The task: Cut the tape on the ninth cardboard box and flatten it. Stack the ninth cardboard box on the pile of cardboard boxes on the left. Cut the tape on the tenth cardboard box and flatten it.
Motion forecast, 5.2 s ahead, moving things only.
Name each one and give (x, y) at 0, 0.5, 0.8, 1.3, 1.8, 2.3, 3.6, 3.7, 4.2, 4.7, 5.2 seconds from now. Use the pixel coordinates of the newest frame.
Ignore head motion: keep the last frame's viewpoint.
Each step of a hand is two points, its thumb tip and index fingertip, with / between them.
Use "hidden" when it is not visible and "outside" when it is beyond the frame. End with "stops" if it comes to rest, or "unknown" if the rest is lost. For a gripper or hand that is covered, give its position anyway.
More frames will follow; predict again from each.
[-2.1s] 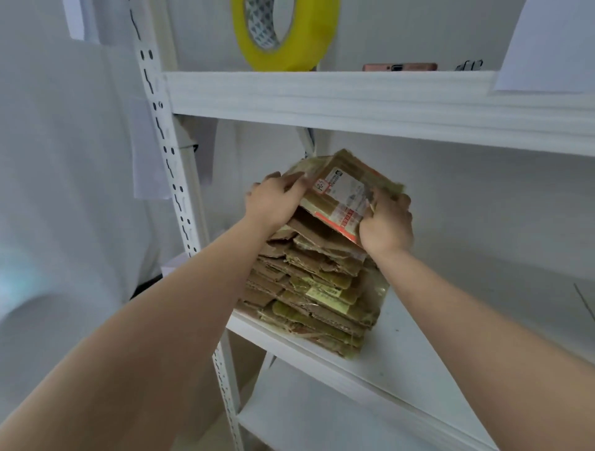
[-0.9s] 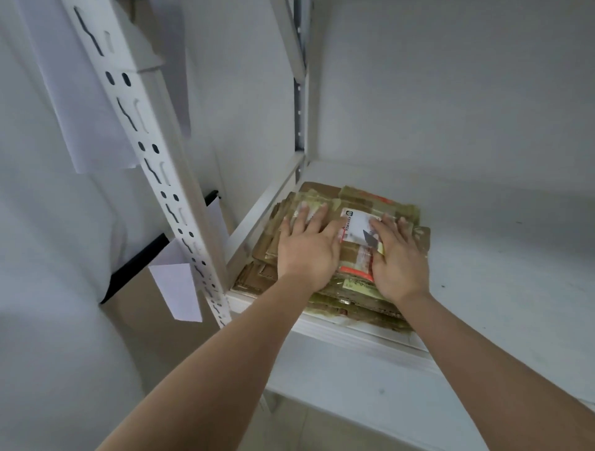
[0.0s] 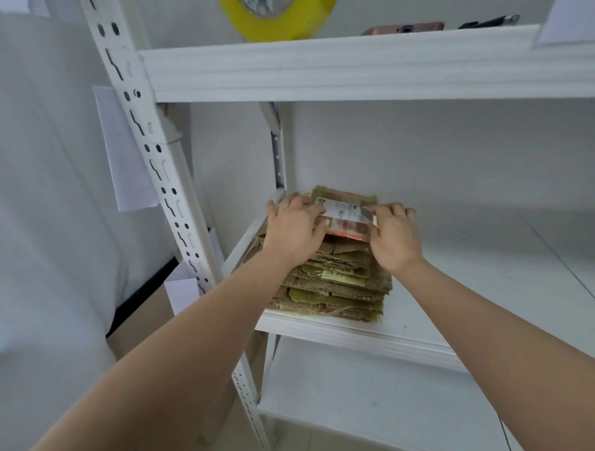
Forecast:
flattened cardboard box with white and red label: (335, 219) outside stops
yellow utility knife: hidden (453, 249) outside outside outside outside outside outside outside outside outside
brown cardboard box with small white sticker: hidden hidden outside outside outside outside (588, 298) (583, 296) (583, 295) (585, 293) (588, 288)
left hand: (325, 218)/(323, 205) (385, 245)/(385, 239) (510, 274)/(492, 273) outside outside outside outside outside outside outside outside
right hand: (372, 221)/(371, 205) (452, 248)/(455, 249) outside/(594, 296) outside outside outside outside outside outside outside outside

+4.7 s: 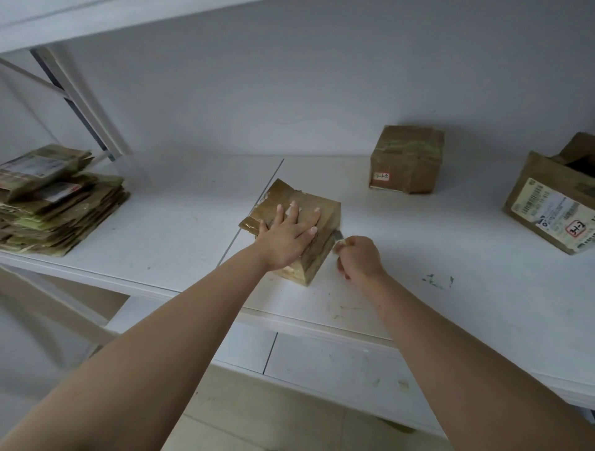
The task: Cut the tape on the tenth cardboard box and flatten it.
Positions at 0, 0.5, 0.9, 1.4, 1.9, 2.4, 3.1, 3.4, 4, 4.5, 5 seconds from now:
yellow utility knife: (339, 245) (328, 299) (380, 249) (363, 237) (364, 250) (381, 248) (369, 255) (369, 255) (380, 257) (390, 244) (374, 237)
brown cardboard box with small white sticker: (297, 231) (296, 226) (302, 227) (303, 229) (299, 227) (317, 213) (316, 214) (316, 214) (316, 212) (336, 221) (339, 221)
left hand: (313, 226)/(318, 210) (315, 225)/(318, 207) (307, 240)/(321, 217) (309, 238)/(321, 217) (310, 235)/(319, 214) (320, 213)/(327, 195) (334, 231)/(339, 211) (335, 232)/(339, 212) (358, 228)/(336, 218) (327, 262)/(317, 228) (325, 263)/(315, 234)
right hand: (341, 247)/(335, 255) (320, 291)/(317, 299) (379, 252)/(377, 259) (364, 237)/(365, 245) (376, 249)/(372, 251) (384, 251)/(384, 248) (370, 260)/(370, 254) (372, 261)/(371, 257) (385, 262)/(384, 255) (369, 257)/(388, 242) (362, 259)/(368, 228)

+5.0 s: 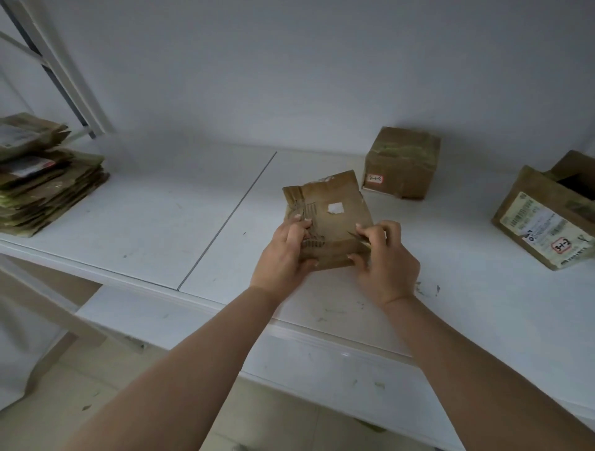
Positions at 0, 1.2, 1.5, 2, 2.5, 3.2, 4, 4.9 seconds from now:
yellow utility knife: (364, 241) (365, 256) (374, 268) (369, 274) (362, 276) (361, 273) (357, 295) (339, 277)
brown cardboard box with small white sticker: (328, 220) (336, 234) (339, 237) (336, 238) (335, 241) (338, 241) (333, 234) (330, 232)
left hand: (313, 263)/(305, 233) (295, 240)/(304, 221) (317, 275)/(309, 249) (315, 271)/(298, 248) (318, 266)/(292, 248) (310, 269)/(302, 253) (310, 258)/(312, 238) (309, 251)/(319, 231)
right hand: (351, 262)/(359, 231) (386, 275)/(379, 243) (392, 267)/(379, 256) (389, 296)/(377, 264) (378, 295)/(372, 278) (388, 293)/(376, 278) (341, 299)/(359, 291) (343, 281)/(342, 287)

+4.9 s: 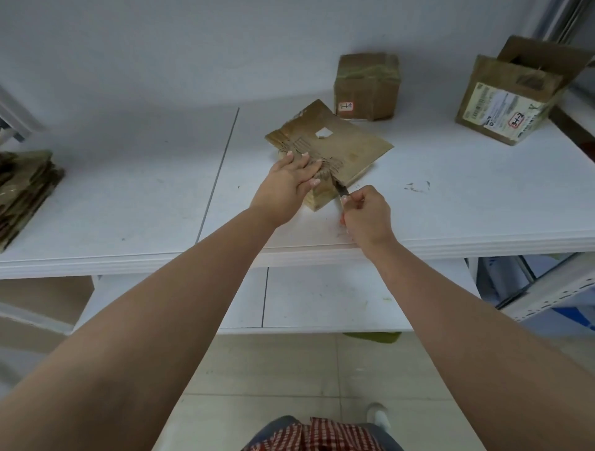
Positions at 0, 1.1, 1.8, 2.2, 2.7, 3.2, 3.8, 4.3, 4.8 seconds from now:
yellow utility knife: (344, 194) (335, 186) (334, 202) (333, 217) (381, 183) (376, 172) (379, 169) (378, 166) (373, 162)
brown cardboard box with small white sticker: (327, 153) (321, 145) (329, 148) (329, 148) (320, 160) (326, 166) (325, 164) stops
left hand: (314, 175)/(316, 157) (309, 150)/(307, 166) (325, 161)/(324, 160) (323, 163)/(323, 166) (319, 202)/(296, 182) (295, 201)/(293, 172) (291, 202)/(283, 179) (260, 195)/(277, 191) (294, 174)/(290, 175)
right hand: (349, 196)/(349, 202) (338, 177)/(335, 187) (340, 193)/(337, 203) (337, 205)/(339, 215) (360, 186)/(383, 167) (361, 185)/(361, 149) (365, 183)/(364, 151) (371, 181)/(365, 158) (370, 179)/(363, 157)

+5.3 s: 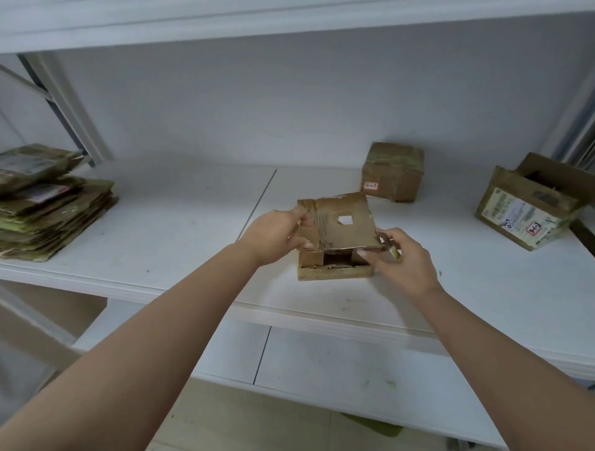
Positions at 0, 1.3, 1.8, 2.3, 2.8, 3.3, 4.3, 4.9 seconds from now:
yellow utility knife: (392, 249) (345, 286) (358, 272) (346, 269) (327, 248) (349, 276) (332, 245) (340, 260)
brown cardboard box with small white sticker: (337, 233) (337, 234) (303, 228) (295, 230) (288, 234) (289, 230) (285, 228) (284, 228)
left hand: (312, 241)/(306, 226) (319, 255)/(334, 228) (314, 250)/(324, 219) (317, 251)/(320, 220) (317, 254)/(316, 221) (320, 251)/(313, 222) (286, 243)/(281, 235) (266, 246)/(281, 228)
right hand: (360, 249)/(372, 239) (331, 282)/(328, 268) (348, 275)/(359, 267) (348, 269)/(340, 267) (337, 272)/(334, 273) (354, 278)/(355, 273) (340, 240)/(330, 240) (351, 255)/(342, 256)

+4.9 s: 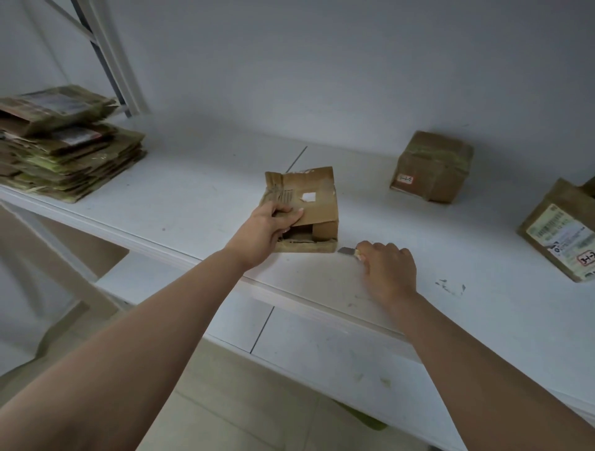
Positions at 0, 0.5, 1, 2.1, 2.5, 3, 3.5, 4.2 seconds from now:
yellow utility knife: (356, 253) (317, 266) (316, 275) (332, 234) (371, 246) (391, 257) (350, 266) (363, 258)
brown cardboard box with small white sticker: (303, 209) (302, 209) (297, 212) (306, 219) (316, 223) (321, 247) (331, 258) (332, 257)
left hand: (281, 225)/(300, 209) (283, 227)/(301, 210) (293, 238)/(295, 210) (286, 248)/(293, 201) (264, 249)/(278, 209) (297, 278)/(312, 271) (319, 266)/(318, 226) (309, 247)/(306, 223)
right hand: (369, 250)/(359, 250) (319, 264)/(307, 232) (315, 277)/(302, 252) (316, 234)/(346, 209) (359, 242)/(359, 220) (379, 248)/(375, 275) (353, 264)/(353, 243) (361, 258)/(361, 238)

